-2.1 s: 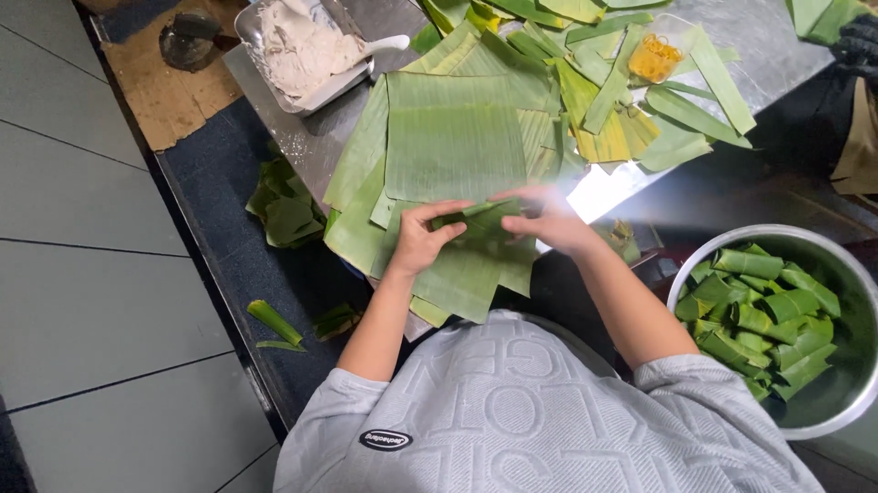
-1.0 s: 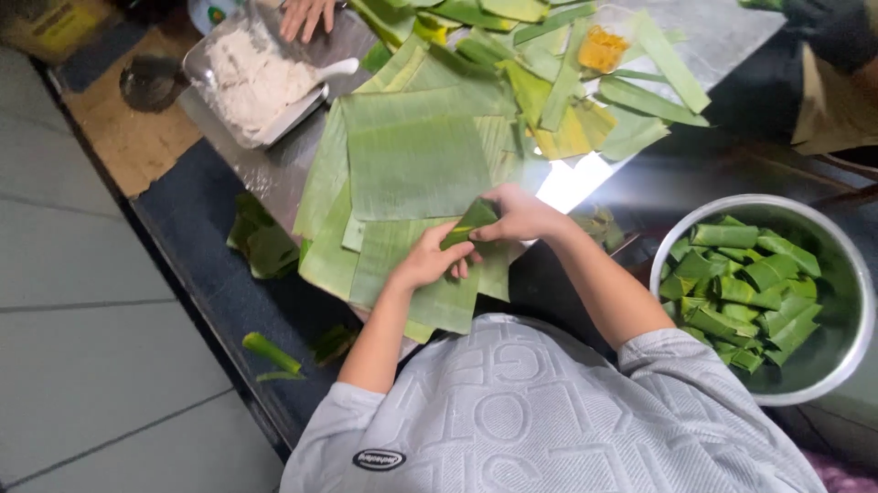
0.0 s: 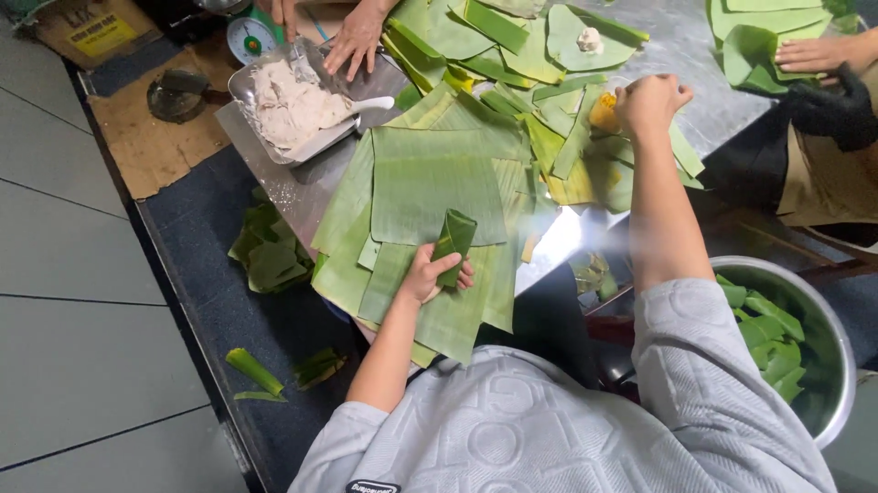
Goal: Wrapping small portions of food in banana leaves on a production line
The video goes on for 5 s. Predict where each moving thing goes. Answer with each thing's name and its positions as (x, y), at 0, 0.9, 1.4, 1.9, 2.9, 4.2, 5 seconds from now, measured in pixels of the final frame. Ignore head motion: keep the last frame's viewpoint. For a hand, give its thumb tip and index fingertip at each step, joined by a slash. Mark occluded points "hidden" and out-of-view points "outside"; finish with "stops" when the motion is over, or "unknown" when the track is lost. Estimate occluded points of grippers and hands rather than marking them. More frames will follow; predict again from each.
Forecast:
folded banana leaf parcel: (453, 245) (455, 245) (498, 300) (483, 273) (454, 242) (446, 243) (446, 262)
left hand: (461, 257)/(467, 260) (466, 253)/(471, 275) (494, 316)/(501, 289) (477, 293)/(464, 227) (449, 249)/(440, 229) (439, 273)/(437, 238) (440, 275)/(441, 246)
right hand: (616, 89)/(624, 112) (482, 243)/(483, 241) (477, 269)/(482, 271) (537, 280)/(495, 231) (468, 242)/(476, 213) (463, 254)/(446, 246) (444, 283)/(446, 244)

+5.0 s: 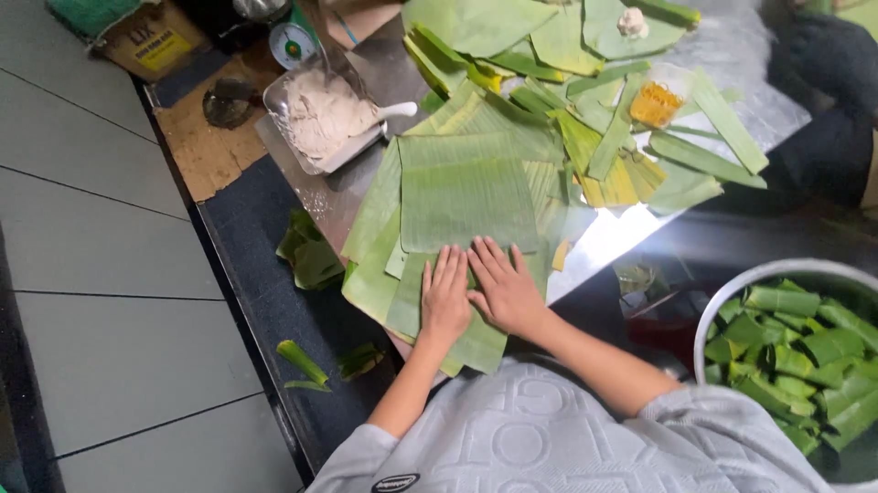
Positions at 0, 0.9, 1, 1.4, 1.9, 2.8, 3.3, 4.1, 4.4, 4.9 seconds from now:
folded banana leaf parcel: (469, 271) (459, 274) (470, 266) (456, 278) (449, 276) (669, 333) (803, 310) hidden hidden hidden
small banana leaf wrapper with curled edge: (634, 27) (634, 27) (634, 27) (634, 27) (634, 27) (634, 27) (634, 27) (632, 19) (550, 43) (487, 205)
small ball of pale filling: (632, 22) (632, 22) (632, 22) (632, 22) (632, 22) (632, 22) (632, 22) (633, 23) (580, 88) (489, 201)
left hand: (463, 284)/(465, 255) (480, 294)/(451, 247) (446, 296)/(413, 249) (424, 295)/(391, 254) (431, 283)/(414, 256) (527, 309)/(538, 316) (465, 290)/(450, 253) (466, 282)/(440, 248) (464, 281)/(438, 247) (427, 201)/(436, 187)
right hand: (466, 293)/(469, 253) (439, 259)/(444, 211) (422, 260)/(424, 215) (414, 269)/(420, 218) (423, 253)/(420, 228) (682, 352)/(685, 328) (797, 286)/(796, 277) (558, 71)/(616, 67) (521, 68)/(569, 30) (476, 276)/(498, 242)

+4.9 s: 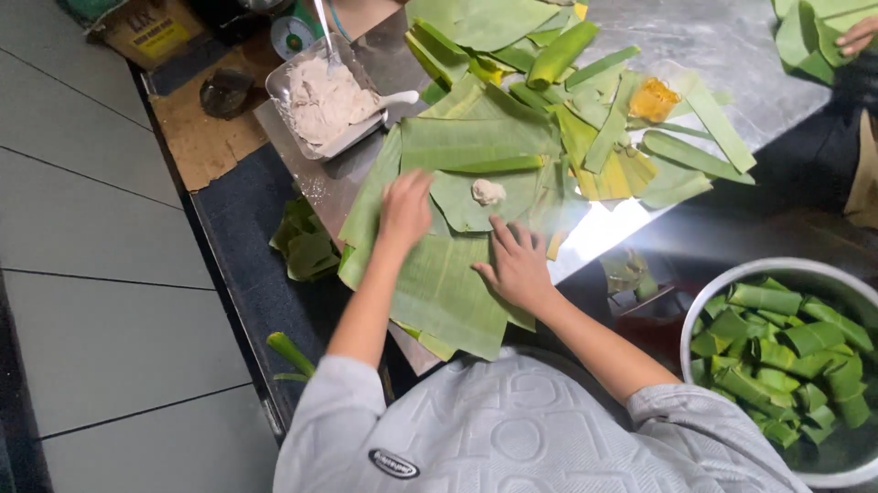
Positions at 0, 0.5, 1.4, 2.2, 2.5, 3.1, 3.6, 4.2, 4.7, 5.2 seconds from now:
small banana leaf wrapper with curled edge: (486, 193) (502, 214) (463, 208) (477, 243) (477, 243) (478, 244) (484, 245) (473, 230) (469, 238) (466, 243)
small ball of pale filling: (487, 192) (497, 214) (479, 207) (479, 245) (479, 245) (479, 245) hidden hidden hidden hidden
large square banana leaf sheet: (460, 155) (488, 165) (461, 188) stops
left hand: (425, 191)/(435, 178) (452, 131)/(452, 126) (464, 274)/(459, 274) (464, 281)/(453, 240) (465, 296)/(449, 229) (464, 285)/(458, 259) (470, 253)/(462, 256) (453, 231)/(450, 232) (454, 237)/(450, 232) (460, 247)/(452, 234)
right hand: (472, 266)/(495, 233) (495, 255)/(498, 251) (488, 233)/(481, 233) (497, 245)/(497, 217) (496, 261)/(497, 209) (519, 253)/(523, 247) (512, 233)/(523, 234) (462, 241)/(462, 228) (463, 267)/(465, 239) (475, 264)/(474, 243)

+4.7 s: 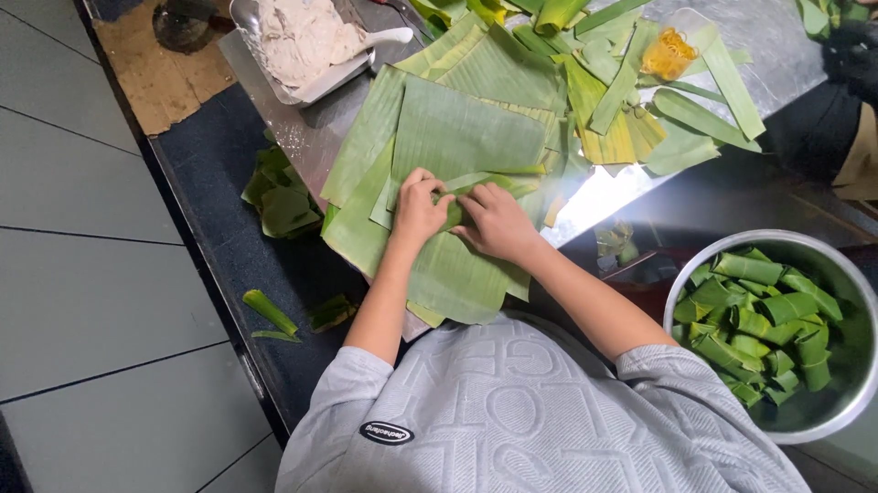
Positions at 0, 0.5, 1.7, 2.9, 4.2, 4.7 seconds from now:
left hand: (449, 198)/(444, 192) (455, 208)/(446, 194) (434, 203)/(441, 198) (481, 263)/(454, 196) (478, 262)/(448, 198) (558, 234)/(546, 173)
right hand: (457, 230)/(461, 200) (471, 227)/(471, 205) (502, 188)/(504, 183) (466, 232)/(483, 189) (487, 222)/(508, 178) (494, 222)/(511, 174)

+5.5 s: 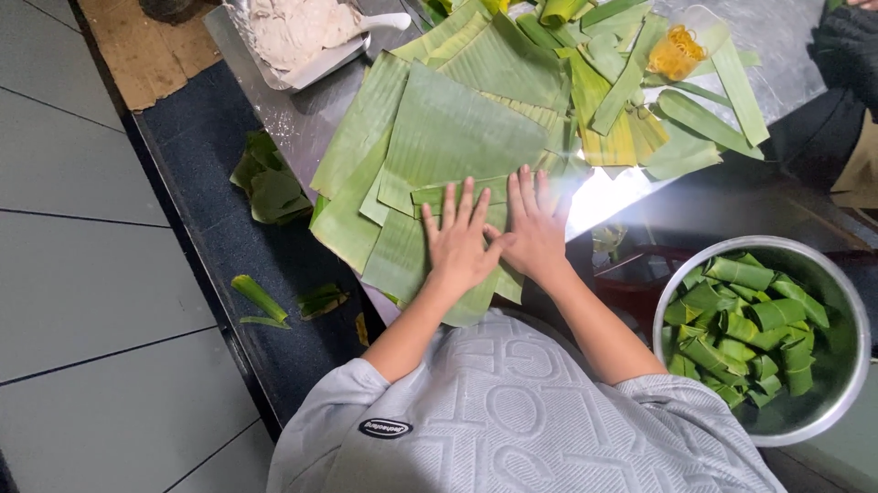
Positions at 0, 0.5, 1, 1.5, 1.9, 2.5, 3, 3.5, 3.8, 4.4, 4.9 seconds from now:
small banana leaf wrapper with curled edge: (477, 193) (472, 196) (460, 194) (474, 191) (466, 194) (472, 193) (465, 198) (462, 197) (461, 195) (477, 232) (472, 230)
left hand: (517, 235)/(485, 191) (478, 241)/(436, 200) (463, 235)/(434, 198) (459, 225)/(436, 193) (560, 228)/(535, 168) (514, 223)/(489, 175) (473, 234)/(426, 190) (466, 234)/(423, 188) (470, 239)/(424, 188) (485, 239)/(480, 242) (474, 217)/(469, 218)
right hand: (481, 228)/(511, 176) (485, 221)/(514, 176) (468, 229)/(452, 191) (488, 217)/(509, 175) (491, 219)/(506, 172) (490, 227)/(511, 175) (478, 226)/(494, 184) (460, 230)/(493, 182) (475, 221)/(491, 175) (484, 227)/(471, 219) (482, 238)/(481, 231)

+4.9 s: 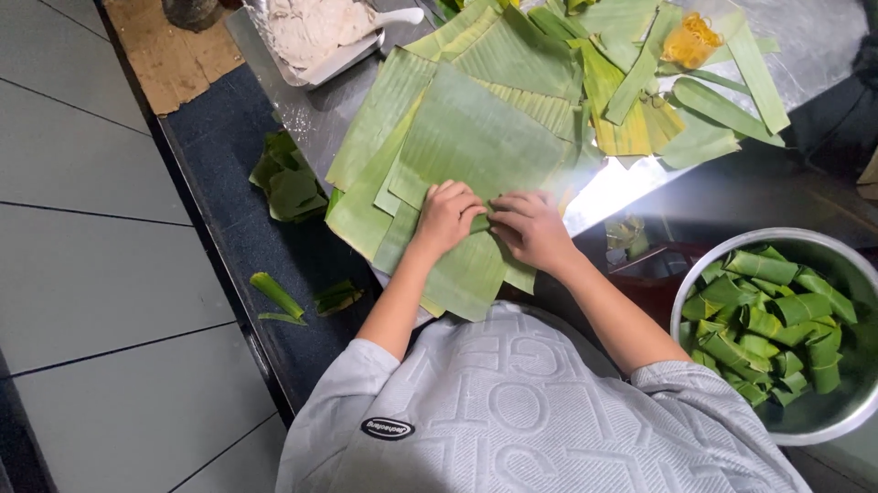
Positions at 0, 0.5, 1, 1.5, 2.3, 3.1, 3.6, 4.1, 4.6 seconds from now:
small banana leaf wrapper with curled edge: (483, 219) (479, 213) (473, 193) (471, 194) (488, 184) (471, 194) (430, 199) stops
large square banana leaf sheet: (480, 142) (480, 142) (480, 142) (480, 142) (480, 142) (452, 138) stops
left hand: (485, 207)/(480, 208) (477, 223)/(477, 208) (469, 198)/(469, 191) (469, 196)/(465, 180) (468, 205)/(469, 173) (475, 215)/(473, 177) (466, 217)/(491, 181) (465, 219)/(484, 187) (464, 218)/(480, 189)
right hand: (493, 227)/(491, 220) (487, 210)/(488, 207) (489, 198)/(483, 186) (487, 206)/(480, 181) (509, 166)/(524, 175) (492, 180)/(495, 166) (479, 197)/(483, 169) (481, 145)/(475, 114) (480, 198)/(472, 181)

